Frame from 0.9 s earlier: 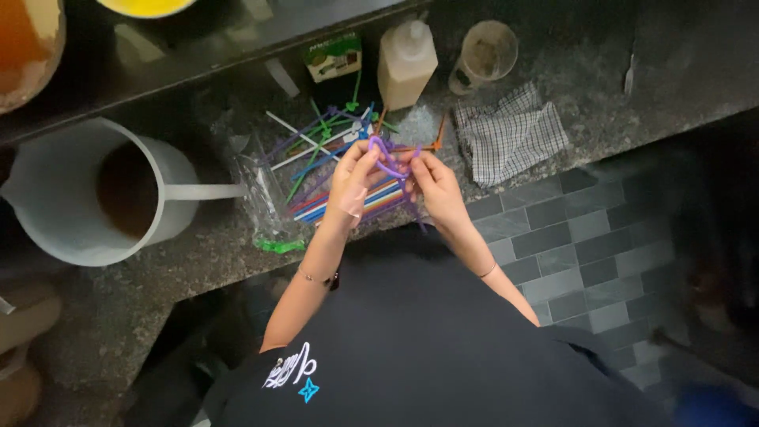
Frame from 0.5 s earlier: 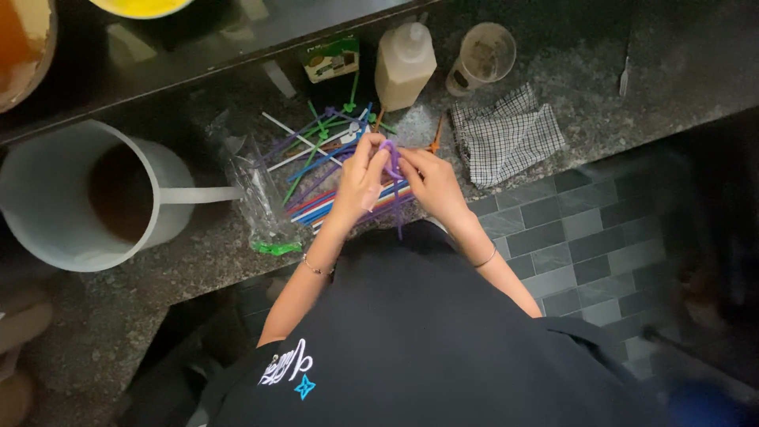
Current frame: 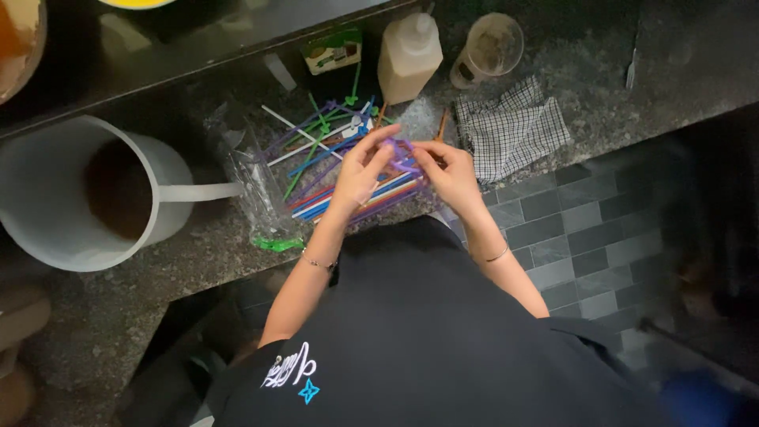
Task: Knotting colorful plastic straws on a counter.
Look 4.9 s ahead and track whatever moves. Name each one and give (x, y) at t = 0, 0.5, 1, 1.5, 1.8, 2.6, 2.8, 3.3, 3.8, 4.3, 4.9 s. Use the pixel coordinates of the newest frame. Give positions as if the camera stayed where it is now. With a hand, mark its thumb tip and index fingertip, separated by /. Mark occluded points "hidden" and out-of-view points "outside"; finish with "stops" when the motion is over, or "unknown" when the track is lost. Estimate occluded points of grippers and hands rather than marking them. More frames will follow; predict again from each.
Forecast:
purple plastic straw: (401, 159) (412, 167) (411, 152) (402, 155) (390, 137) (390, 137) (390, 137) (390, 137) (390, 137) (390, 137) hidden
orange plastic straw: hidden hidden hidden hidden hidden (398, 136) (379, 114) (379, 135) (368, 148) (392, 159) (402, 178)
left hand: (391, 148)/(399, 130) (402, 151)/(417, 137) (405, 153)/(417, 134) (383, 177)/(389, 151) (344, 151)/(351, 128) (362, 172)/(363, 161) (361, 166)/(364, 153) (376, 153)/(387, 151) (353, 125)/(361, 125) (395, 172)/(404, 160) (391, 162)/(398, 143)
right hand: (416, 157)/(409, 150) (418, 162)/(415, 155) (416, 152)/(414, 145) (413, 149)/(409, 143) (424, 134)/(420, 132) (467, 125)/(470, 117) (456, 132)/(456, 121) (399, 202)/(383, 198) (393, 222)/(395, 212) (406, 202)/(407, 199) (409, 176)/(404, 166)

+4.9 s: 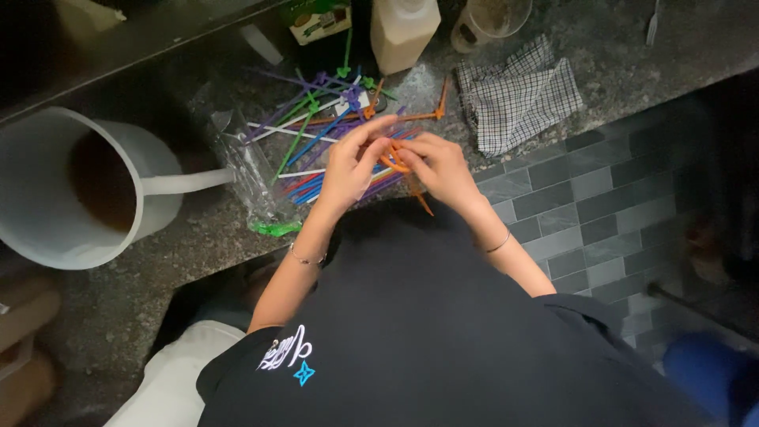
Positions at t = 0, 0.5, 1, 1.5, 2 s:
orange plastic straw: (397, 159) (399, 152) (401, 151) (395, 126) (374, 93)
left hand: (384, 142)/(391, 120) (390, 141)/(403, 124) (393, 135)/(405, 123) (393, 142)/(395, 109) (338, 113)/(339, 86)
right hand: (405, 156)/(399, 145) (409, 150)/(409, 143) (407, 151)/(404, 147) (405, 130)/(401, 115) (424, 107)/(421, 104)

